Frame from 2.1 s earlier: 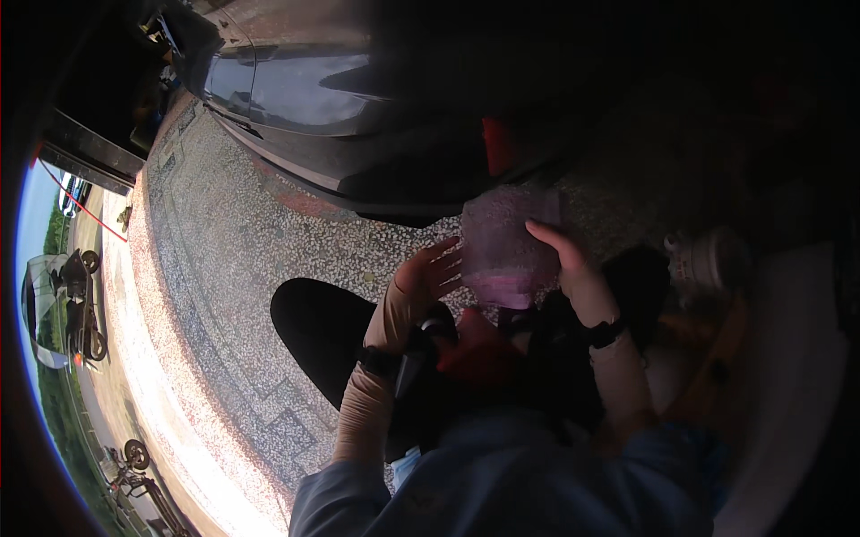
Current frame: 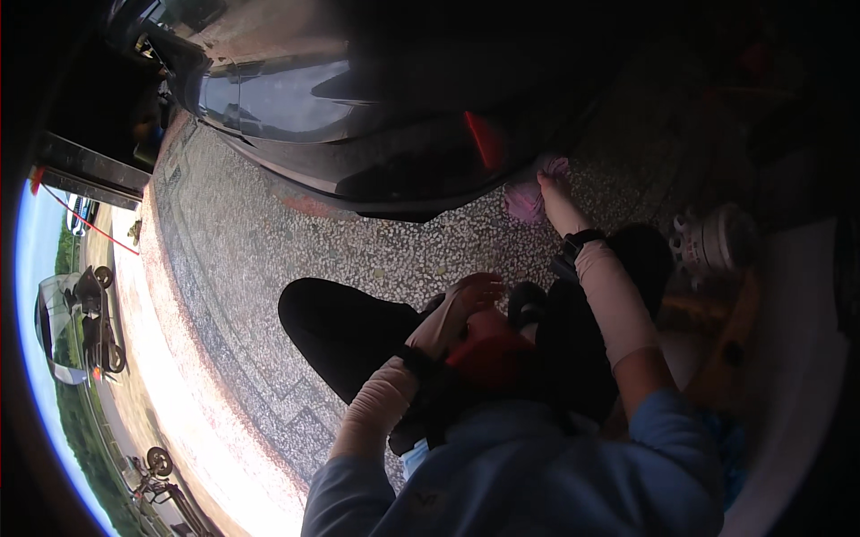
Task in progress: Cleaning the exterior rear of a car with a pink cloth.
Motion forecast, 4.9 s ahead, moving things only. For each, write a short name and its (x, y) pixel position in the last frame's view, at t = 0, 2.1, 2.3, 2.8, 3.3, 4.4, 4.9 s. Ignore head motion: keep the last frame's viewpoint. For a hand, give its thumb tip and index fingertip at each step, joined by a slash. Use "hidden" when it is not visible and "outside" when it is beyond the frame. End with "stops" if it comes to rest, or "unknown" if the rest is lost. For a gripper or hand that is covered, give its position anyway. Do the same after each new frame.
pink cloth: (529, 193) (504, 198) (518, 188) (534, 180) (483, 215) (378, 228) (389, 232)
left hand: (486, 282)/(500, 279) (510, 336)/(510, 319) (513, 332)/(505, 319) (523, 330)/(503, 321) (537, 338)/(518, 331) (519, 333)/(514, 326) (519, 332)/(516, 324)
right hand: (537, 167)/(544, 168) (519, 172)/(511, 170) (529, 161)/(522, 163) (557, 152)/(552, 152) (496, 207)/(491, 199) (386, 226)/(388, 213) (406, 202)/(395, 188)

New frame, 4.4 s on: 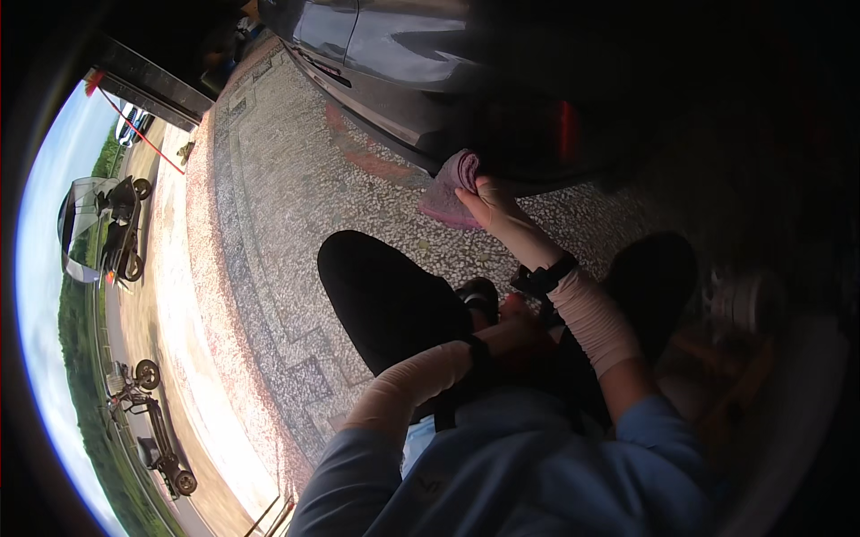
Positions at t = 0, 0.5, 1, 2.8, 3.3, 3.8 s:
pink cloth: (450, 192) (471, 191) (513, 213) hidden outside (587, 92)
left hand: (551, 333)/(547, 326) (552, 331)/(550, 325) (549, 330)/(549, 324) (552, 330)/(563, 317) (567, 323)/(572, 302) (559, 332)/(568, 302)
right hand: (460, 191)/(463, 180) (497, 166)/(486, 153) (519, 191)/(514, 193) (688, 20)/outside outside (548, 143)/(556, 91)

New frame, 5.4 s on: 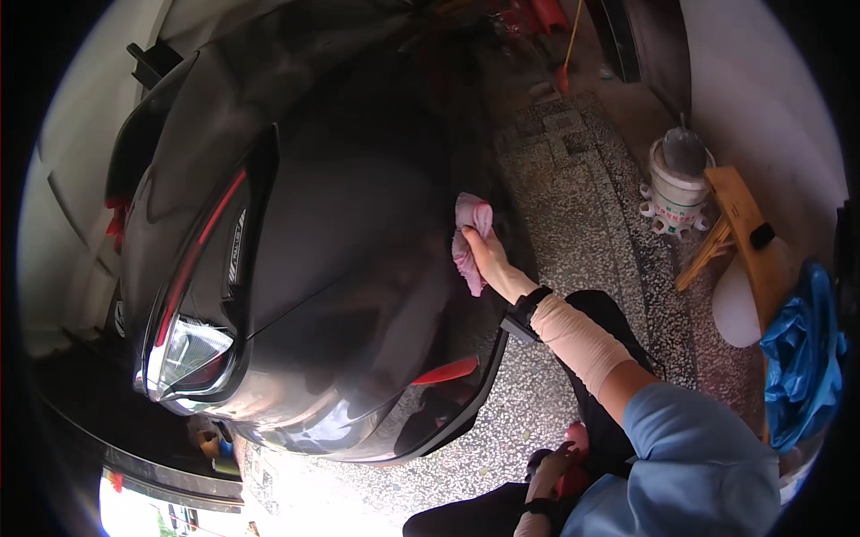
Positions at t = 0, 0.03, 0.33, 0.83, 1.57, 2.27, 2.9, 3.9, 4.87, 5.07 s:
pink cloth: (470, 240) (486, 239) (490, 270) (462, 227) (459, 178) (528, 314) (231, 291) (287, 228) (315, 155) (335, 113)
left hand: (577, 452)/(572, 443) (575, 453)/(570, 444) (559, 449)/(550, 435) (393, 430)/(324, 409) (390, 433)/(324, 411) (407, 451)/(354, 425) outside (466, 535)/outside unknown
right hand: (460, 230)/(469, 210) (467, 234)/(470, 222) (487, 261)/(482, 258) (455, 216)/(471, 200) (452, 170)/(460, 159) (517, 295)/(507, 295) (254, 368)/(203, 319) (299, 294)/(258, 248) (302, 171)/(298, 135) (314, 100)/(325, 87)

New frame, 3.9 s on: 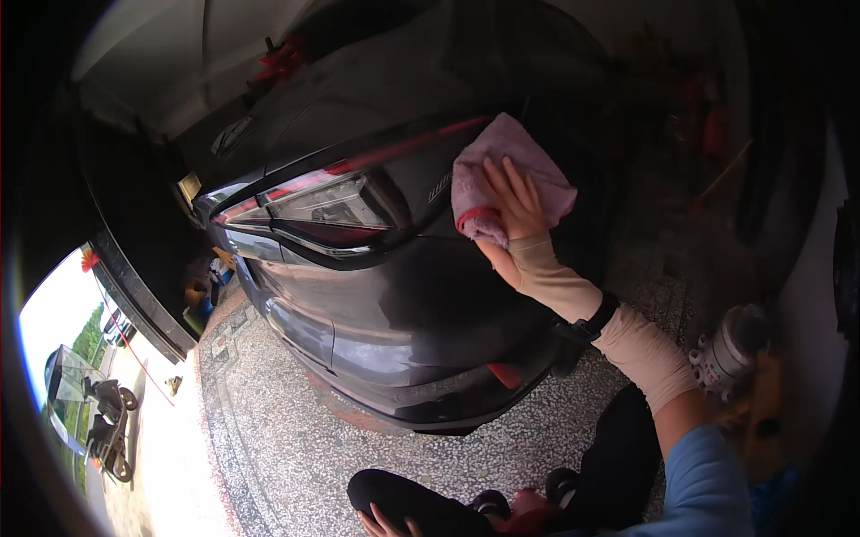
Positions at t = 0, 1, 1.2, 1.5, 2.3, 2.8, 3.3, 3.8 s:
pink cloth: (511, 179) (545, 143) (562, 122) (506, 86) (337, 126) (547, 128) (548, 285) (406, 378)
right hand: (474, 232)/(478, 174) (530, 147)/(539, 118) (557, 101)/(562, 96) (470, 76)/(482, 55) (301, 203)/(300, 180) (543, 120)/(550, 113) (516, 317)/(541, 272) (412, 427)/(381, 398)

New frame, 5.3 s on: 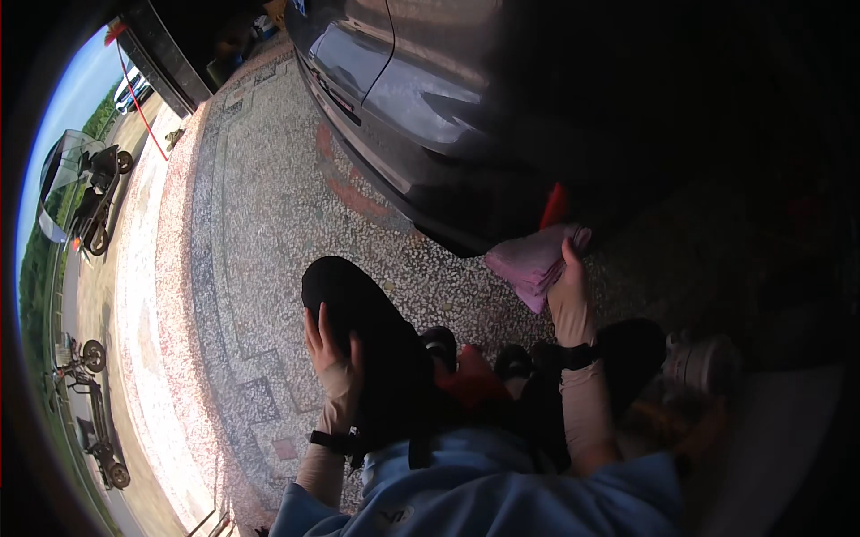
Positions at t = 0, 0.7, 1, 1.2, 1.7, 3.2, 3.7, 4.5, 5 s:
pink cloth: (536, 262) (585, 272) (570, 299) (559, 301) (552, 294) (468, 254) (380, 198) (460, 251) (404, 228)
right hand: (570, 240)/(550, 232) (639, 265)/(622, 249) (600, 284)/(583, 276) (594, 282)/(574, 275) (599, 282)/(579, 274) (470, 244)/(474, 238) (389, 196)/(391, 181) (504, 251)/(485, 246) (448, 230)/(426, 223)

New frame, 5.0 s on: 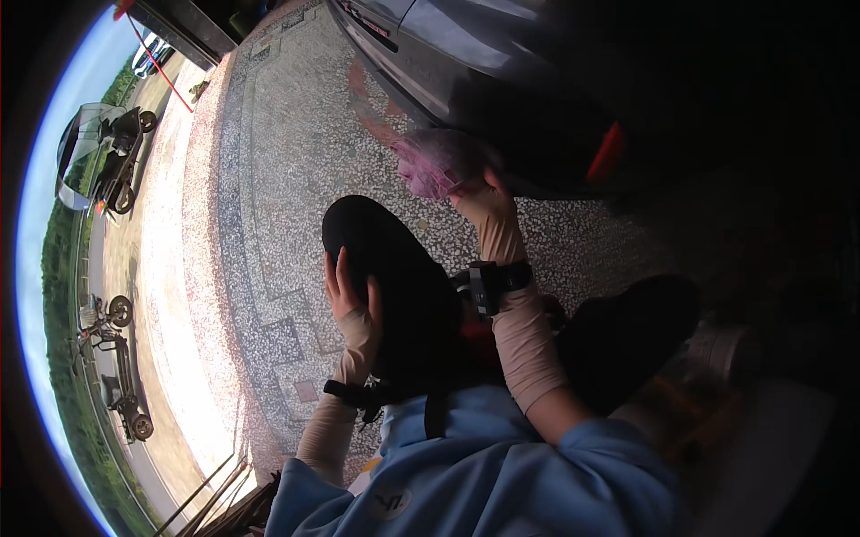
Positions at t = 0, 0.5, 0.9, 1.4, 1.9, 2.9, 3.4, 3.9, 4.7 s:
pink cloth: (443, 162) (517, 199) (521, 205) (598, 238) (573, 215) (524, 222) (573, 204) (496, 188) (565, 207)
right hand: (490, 167)/(467, 158) (561, 205)/(542, 187) (563, 212)/(547, 194) (611, 239)/(601, 231) (588, 211)/(581, 208) (550, 215)/(536, 209) (570, 192)/(576, 186) (491, 186)/(490, 171) (590, 197)/(585, 196)

